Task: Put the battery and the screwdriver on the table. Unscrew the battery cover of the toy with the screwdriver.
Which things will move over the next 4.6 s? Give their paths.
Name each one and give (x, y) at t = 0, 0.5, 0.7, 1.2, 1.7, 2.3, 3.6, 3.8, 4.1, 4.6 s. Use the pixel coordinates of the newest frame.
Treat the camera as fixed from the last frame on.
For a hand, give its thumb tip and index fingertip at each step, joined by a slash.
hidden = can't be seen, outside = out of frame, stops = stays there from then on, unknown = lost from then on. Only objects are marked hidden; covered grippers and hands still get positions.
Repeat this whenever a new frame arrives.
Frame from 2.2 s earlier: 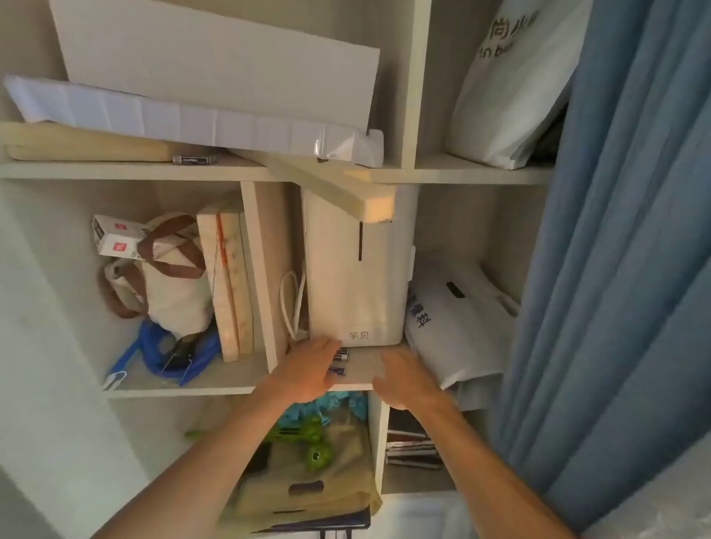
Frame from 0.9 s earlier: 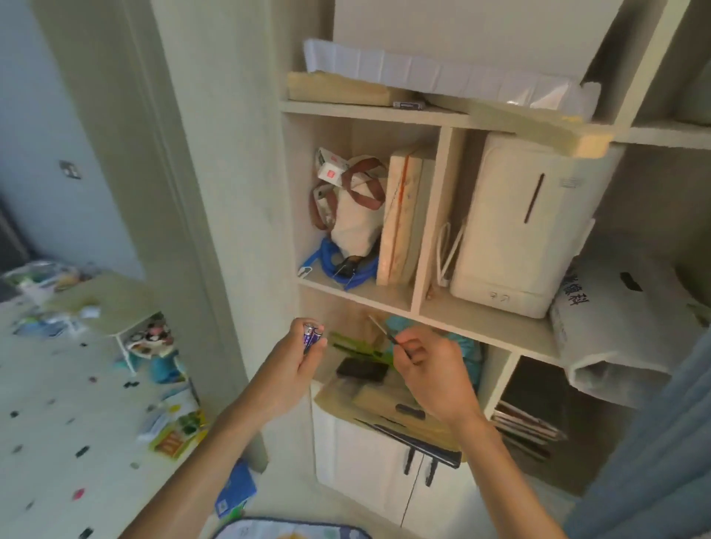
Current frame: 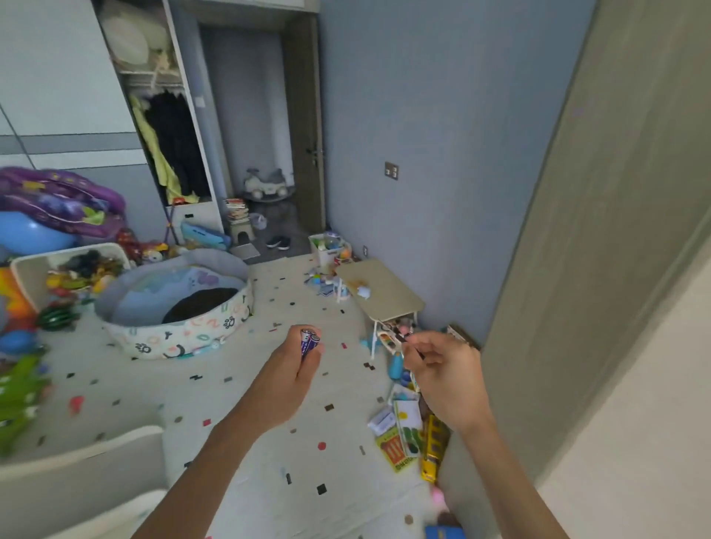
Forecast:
small black-handled screwdriver: (407, 341) (336, 240) (325, 224) (310, 191) (341, 183) (371, 205) (382, 286) (380, 287) (378, 285) (369, 281)
dark blue AA battery: (309, 338) (282, 242) (279, 224) (279, 188) (325, 177) (366, 199) (379, 278) (379, 278) (380, 279) (374, 276)
dark blue AA battery: (306, 348) (281, 250) (278, 231) (278, 192) (324, 180) (364, 201) (377, 280) (377, 280) (378, 280) (372, 277)
dark blue AA battery: (308, 342) (281, 246) (279, 227) (278, 190) (324, 179) (365, 200) (378, 279) (378, 279) (379, 280) (373, 277)
left hand: (318, 343)/(320, 339) (289, 243)/(288, 241) (286, 225)/(284, 224) (282, 186)/(283, 186) (326, 176)/(326, 178) (364, 199)/(367, 200) (374, 278)/(383, 279) (374, 277)/(383, 279) (376, 278)/(383, 278) (357, 278)/(369, 277)
right hand: (410, 348)/(405, 350) (342, 245)/(339, 245) (331, 229)/(328, 228) (314, 194)/(312, 193) (343, 186)/(341, 186) (370, 207)/(369, 207) (382, 289)/(381, 288) (379, 290)/(378, 288) (378, 288)/(376, 286) (369, 283)/(369, 281)

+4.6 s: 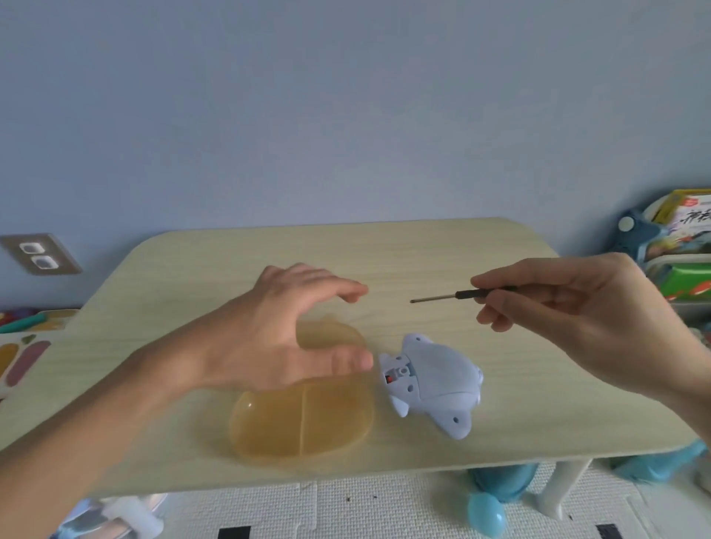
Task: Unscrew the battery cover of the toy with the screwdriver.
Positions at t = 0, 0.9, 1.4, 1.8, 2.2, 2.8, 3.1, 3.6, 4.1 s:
small black-handled screwdriver: (461, 295) (452, 360) (454, 350) (456, 363) (459, 363) (456, 362) (453, 356) (454, 363) (492, 333)
left hand: (368, 358)/(369, 286) (423, 413)/(413, 356) (423, 409)/(414, 355) (424, 413)/(415, 358) (427, 411)/(416, 361) (425, 411)/(415, 360) (425, 408)/(411, 361) (425, 410)/(414, 361) (421, 416)/(416, 357)
right hand: (493, 298)/(480, 289) (485, 353)/(469, 345) (476, 343)/(473, 349) (475, 351)/(476, 342) (477, 343)/(483, 376) (470, 339)/(483, 380) (482, 361)/(471, 364) (474, 351)/(485, 369) (508, 321)/(511, 332)

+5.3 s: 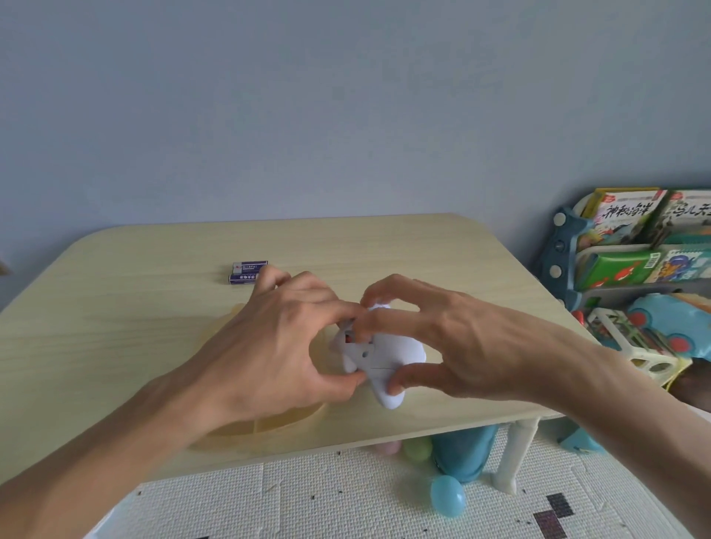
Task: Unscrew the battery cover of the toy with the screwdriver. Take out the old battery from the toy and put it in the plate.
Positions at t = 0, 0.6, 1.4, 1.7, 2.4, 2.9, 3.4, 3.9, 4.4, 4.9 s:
light blue plastic toy: (383, 353) (384, 352) (393, 350) (394, 324) (388, 338) (388, 333) (389, 323) (381, 331) (380, 338) (390, 346)
light blue battery cover: (397, 347) (468, 333) (464, 362) (464, 362) (464, 362) (464, 362) (464, 362) hidden hidden hidden
orange AA battery: hidden (391, 335) (399, 331) (398, 304) (385, 312) (379, 304) (278, 312) (232, 385) (223, 387) (223, 387)
orange AA battery: hidden (391, 351) (397, 348) (398, 320) (392, 328) (393, 328) (390, 320) (383, 327) (384, 334) (387, 337)
orange AA battery: hidden (392, 367) (398, 365) (401, 338) (387, 345) (388, 340) (393, 335) (386, 344) (386, 350) (389, 352)
left hand: (367, 376)/(366, 340) (369, 382)/(371, 321) (369, 394)/(368, 321) (377, 371)/(366, 299) (390, 313)/(410, 305) (393, 308)/(395, 295) (287, 316)/(286, 306) (241, 401)/(251, 387) (284, 363)/(280, 357) (410, 396)/(422, 337)
right hand: (385, 377)/(346, 329) (451, 372)/(436, 309) (430, 379)/(406, 345) (433, 316)/(409, 299) (410, 317)/(398, 312) (412, 316)/(398, 309) (416, 310)/(405, 296) (413, 318)/(399, 304) (418, 328)/(400, 311) (422, 331)/(402, 315)

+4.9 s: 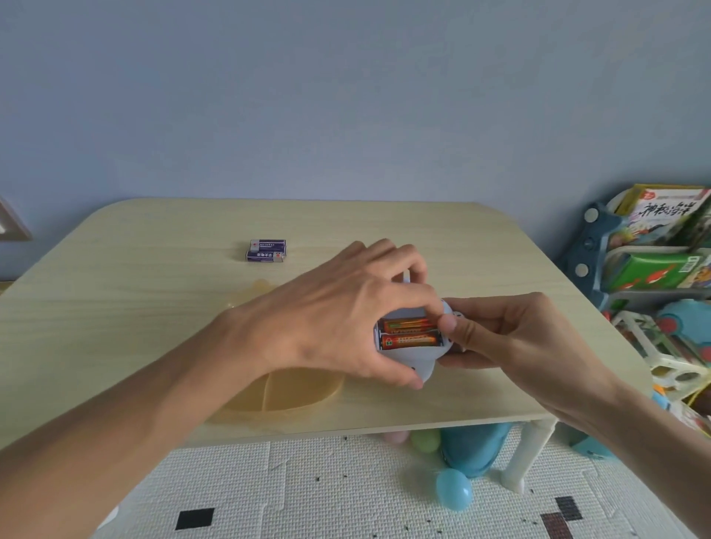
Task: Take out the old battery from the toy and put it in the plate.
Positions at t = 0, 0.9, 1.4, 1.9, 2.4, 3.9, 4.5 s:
light blue plastic toy: (411, 333) (404, 335) (401, 325) (396, 325) (402, 327) (406, 339) (400, 325)
orange AA battery: (408, 325) (401, 320) (317, 317) (244, 379) (235, 389) stops
orange AA battery: (410, 340) (405, 339) (402, 338) (398, 338) (405, 339) (403, 342) (261, 358)
left hand: (431, 386)/(446, 326) (421, 330)/(421, 318) (324, 324)/(328, 300) (253, 389)/(269, 379) (304, 364)/(301, 356) (421, 341)/(411, 328) (260, 370)/(281, 349)
right hand: (447, 320)/(425, 302) (431, 335)/(415, 306) (437, 336)/(423, 302) (431, 335)/(417, 302) (440, 338)/(422, 304) (434, 343)/(427, 296) (437, 337)/(427, 287)

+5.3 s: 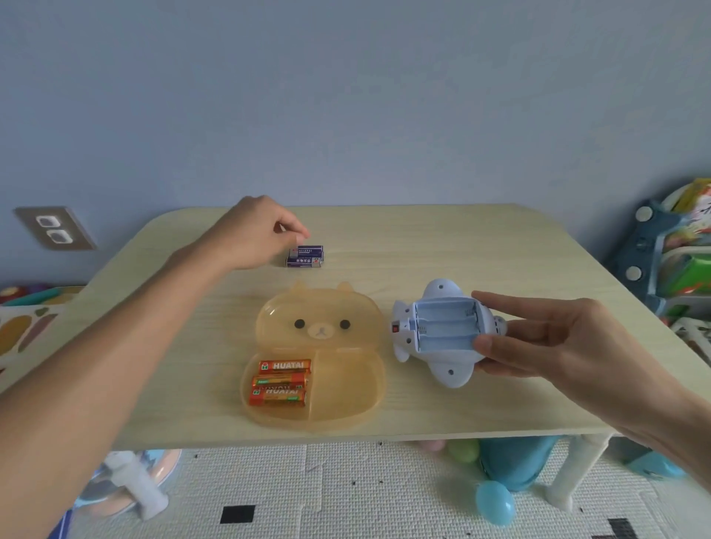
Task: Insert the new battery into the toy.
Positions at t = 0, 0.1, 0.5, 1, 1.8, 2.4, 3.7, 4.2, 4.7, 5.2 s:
dark blue AA battery: (308, 249) (308, 249) (311, 248) (380, 224) (465, 309) (461, 308) (456, 303) hidden hidden hidden
dark blue AA battery: (304, 262) (304, 262) (304, 262) (304, 262) (304, 262) (304, 262) (320, 208) (470, 307) (458, 325) (461, 324)
left hand: (297, 238)/(306, 236) (300, 236)/(307, 236) (304, 243)/(308, 239) (359, 230)/(360, 224) (447, 295)/(436, 274) (440, 304)/(430, 292) (314, 210)/(318, 205) (456, 319)/(477, 288) (457, 331)/(474, 320) (453, 324)/(455, 333)
right hand: (488, 342)/(474, 290) (492, 342)/(478, 292) (490, 340)/(477, 294) (493, 342)/(477, 294) (489, 343)/(480, 299) (486, 344)/(479, 299) (478, 345)/(472, 297) (483, 350)/(472, 304) (480, 344)/(476, 302) (473, 341)/(468, 304)

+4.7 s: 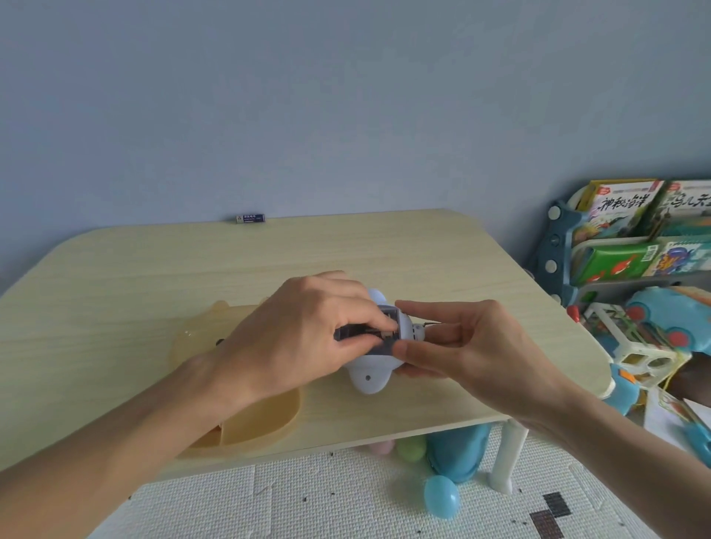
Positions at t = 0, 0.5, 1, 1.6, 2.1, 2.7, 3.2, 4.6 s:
light blue plastic toy: (374, 345) (367, 340) (360, 335) (358, 335) (358, 336) (360, 340) stops
dark blue AA battery: (372, 331) (368, 331) (349, 326) (348, 321) (349, 329) (350, 343) (369, 344) (357, 343)
dark blue AA battery: (250, 218) (250, 218) (250, 218) (245, 223) (237, 222) (288, 344) (342, 361) (346, 366)
left hand: (375, 337)/(391, 325) (372, 331)/(375, 339) (253, 234)/(256, 218) (238, 226)/(244, 220) (240, 226)/(248, 220) (322, 338)/(330, 326) (365, 354)/(368, 342) (337, 368)/(358, 308)
right hand: (397, 348)/(397, 307) (392, 345)/(390, 309) (393, 345)/(389, 306) (391, 345)/(384, 308) (390, 346)/(387, 307) (399, 357)/(392, 310) (402, 362)/(395, 313) (418, 343)/(413, 304)

